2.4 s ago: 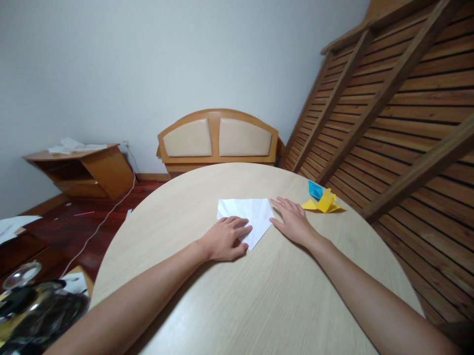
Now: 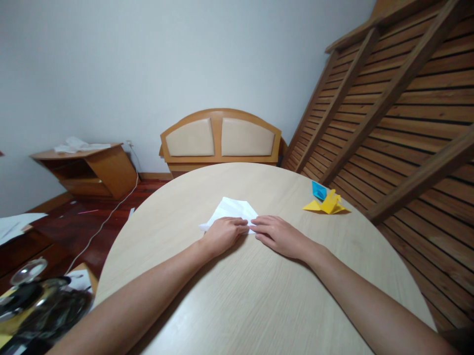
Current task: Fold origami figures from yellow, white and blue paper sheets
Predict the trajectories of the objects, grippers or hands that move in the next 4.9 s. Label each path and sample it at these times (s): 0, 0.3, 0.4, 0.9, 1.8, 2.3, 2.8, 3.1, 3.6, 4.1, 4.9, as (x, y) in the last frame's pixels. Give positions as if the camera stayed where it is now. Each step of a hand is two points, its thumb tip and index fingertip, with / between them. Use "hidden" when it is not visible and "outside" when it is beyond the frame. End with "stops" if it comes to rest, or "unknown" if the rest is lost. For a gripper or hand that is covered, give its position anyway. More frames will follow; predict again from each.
white origami paper: (233, 213) (235, 210) (235, 211) (239, 207) (242, 208) (246, 214) (247, 217) (251, 221) stops
left hand: (243, 231)/(251, 232) (235, 222)/(237, 225) (223, 216)/(226, 208) (248, 233)/(250, 218) (242, 227)/(240, 214) (245, 233)/(240, 212) (250, 239)/(241, 214) (253, 250)/(248, 218) (254, 255)/(252, 221) (257, 251)/(252, 222) (257, 260)/(257, 225)
right hand: (256, 236)/(247, 230) (252, 247)/(245, 227) (252, 247)/(245, 227) (251, 247)/(247, 223) (252, 259)/(244, 230) unknown

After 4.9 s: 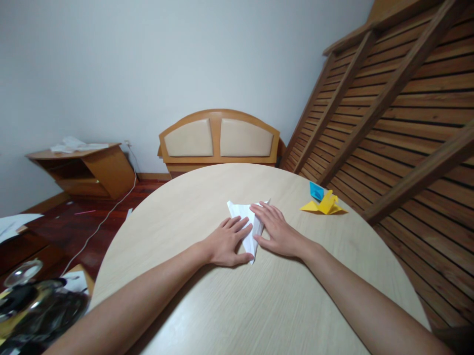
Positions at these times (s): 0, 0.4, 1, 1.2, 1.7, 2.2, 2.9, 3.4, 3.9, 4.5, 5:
white origami paper: (250, 225) (251, 226) (252, 226) (253, 226) (251, 226) (250, 226) (236, 220) (234, 217) (238, 222) (240, 225) (238, 222)
left hand: (254, 261)/(254, 226) (256, 256)/(253, 222) (256, 260)/(258, 227) (256, 260)/(257, 228) (251, 253)/(256, 227) (247, 250)/(253, 225) (242, 234)/(233, 229) (242, 234)/(240, 233) (241, 242)/(242, 237) stops
right hand: (256, 236)/(249, 210) (254, 236)/(250, 211) (259, 225)/(259, 210) (262, 219)/(266, 206) (251, 249)/(252, 217) (250, 252)/(252, 217) (265, 239)/(249, 227) (259, 236)/(249, 231) (262, 228)/(253, 227) (260, 229)/(267, 233) (258, 228)/(256, 228)

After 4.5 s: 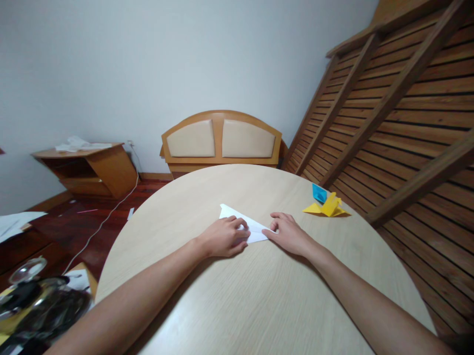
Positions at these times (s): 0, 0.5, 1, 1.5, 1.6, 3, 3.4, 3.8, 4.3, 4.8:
white origami paper: (244, 226) (241, 223) (244, 227) (244, 227) (244, 225) (248, 239) (251, 240) (251, 237) (248, 236) (248, 230)
left hand: (247, 245)/(250, 239) (247, 244)/(247, 240) (248, 241)/(247, 241) (249, 241)/(247, 239) (249, 241)/(247, 240) (248, 235)/(246, 235) (247, 243)/(248, 242) (247, 242)/(250, 241) (247, 238)/(256, 233) (244, 230)/(242, 231)
right hand: (263, 231)/(270, 234) (262, 229)/(260, 229) (261, 228)/(260, 230) (261, 229)/(258, 230) (262, 228)/(257, 228) (265, 239)/(260, 240) (270, 246)/(261, 248) (269, 244)/(260, 243) (267, 241)/(257, 239) (261, 235)/(254, 233)

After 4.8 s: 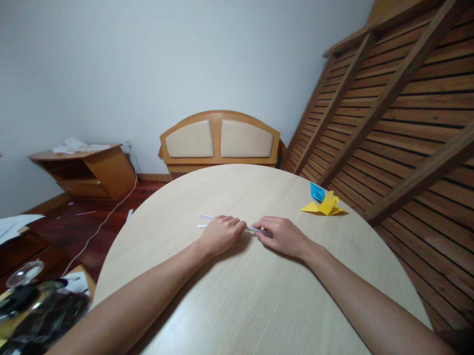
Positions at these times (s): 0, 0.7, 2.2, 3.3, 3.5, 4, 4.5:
left hand: (242, 229)/(240, 231) (247, 228)/(248, 229) (248, 227)/(247, 229) (243, 223)/(241, 226) (238, 218)/(236, 222) (228, 209)/(230, 213) (243, 224)/(246, 222)
right hand: (259, 234)/(253, 232) (252, 226)/(255, 227) (255, 226)/(257, 229) (264, 224)/(262, 226) (269, 221)/(266, 224) (268, 223)/(268, 227) (264, 228)/(265, 231)

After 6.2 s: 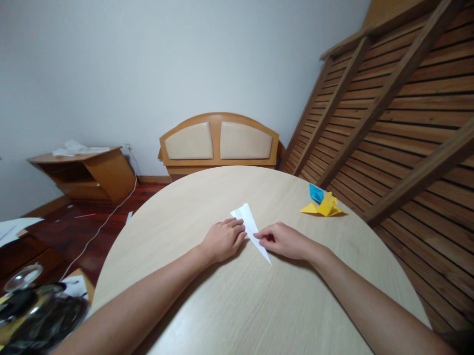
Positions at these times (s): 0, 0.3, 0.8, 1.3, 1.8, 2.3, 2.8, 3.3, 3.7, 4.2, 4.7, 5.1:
white origami paper: (250, 229) (254, 233) (259, 235) (258, 239) (265, 238) (258, 238) (258, 238) (258, 238) (260, 241) (260, 240) (257, 232) (259, 229)
left hand: (246, 234)/(245, 234) (250, 248)/(250, 235) (250, 249)/(254, 246) (249, 241)/(249, 242) (246, 239)/(244, 240) (244, 241)/(250, 240) (246, 239)/(249, 239) (247, 239)/(250, 240) (249, 241)/(252, 240) (249, 239)/(249, 237) (248, 232)/(248, 233) (247, 229)/(243, 231)
right hand: (260, 242)/(254, 245) (263, 252)/(254, 259) (257, 247)/(255, 245) (263, 239)/(262, 242) (268, 227)/(268, 231) (261, 237)/(256, 234) (260, 242)/(254, 235) (260, 237)/(255, 235) (263, 238)/(262, 236) (265, 237)/(261, 235) (258, 232)/(257, 232) (263, 228)/(261, 229)

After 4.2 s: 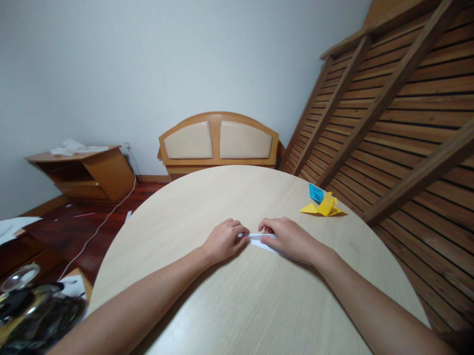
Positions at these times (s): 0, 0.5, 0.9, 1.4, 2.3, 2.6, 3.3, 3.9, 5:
white origami paper: (260, 240) (256, 232) (258, 229) (260, 226) (256, 229) (266, 230) (264, 225) (255, 221) (253, 226)
left hand: (248, 239)/(248, 237) (248, 232)/(248, 232) (246, 229)/(243, 231) (241, 227)/(243, 229) (242, 228)/(243, 231) (242, 230)/(245, 232) (245, 229)/(244, 234) (248, 224)/(244, 228) (239, 229)/(248, 225)
right hand: (264, 237)/(260, 235) (257, 232)/(257, 232) (263, 228)/(260, 229) (266, 225)/(264, 226) (262, 229)/(259, 228) (277, 224)/(273, 224) (269, 221)/(270, 210) (257, 236)/(247, 225) (263, 228)/(250, 225)

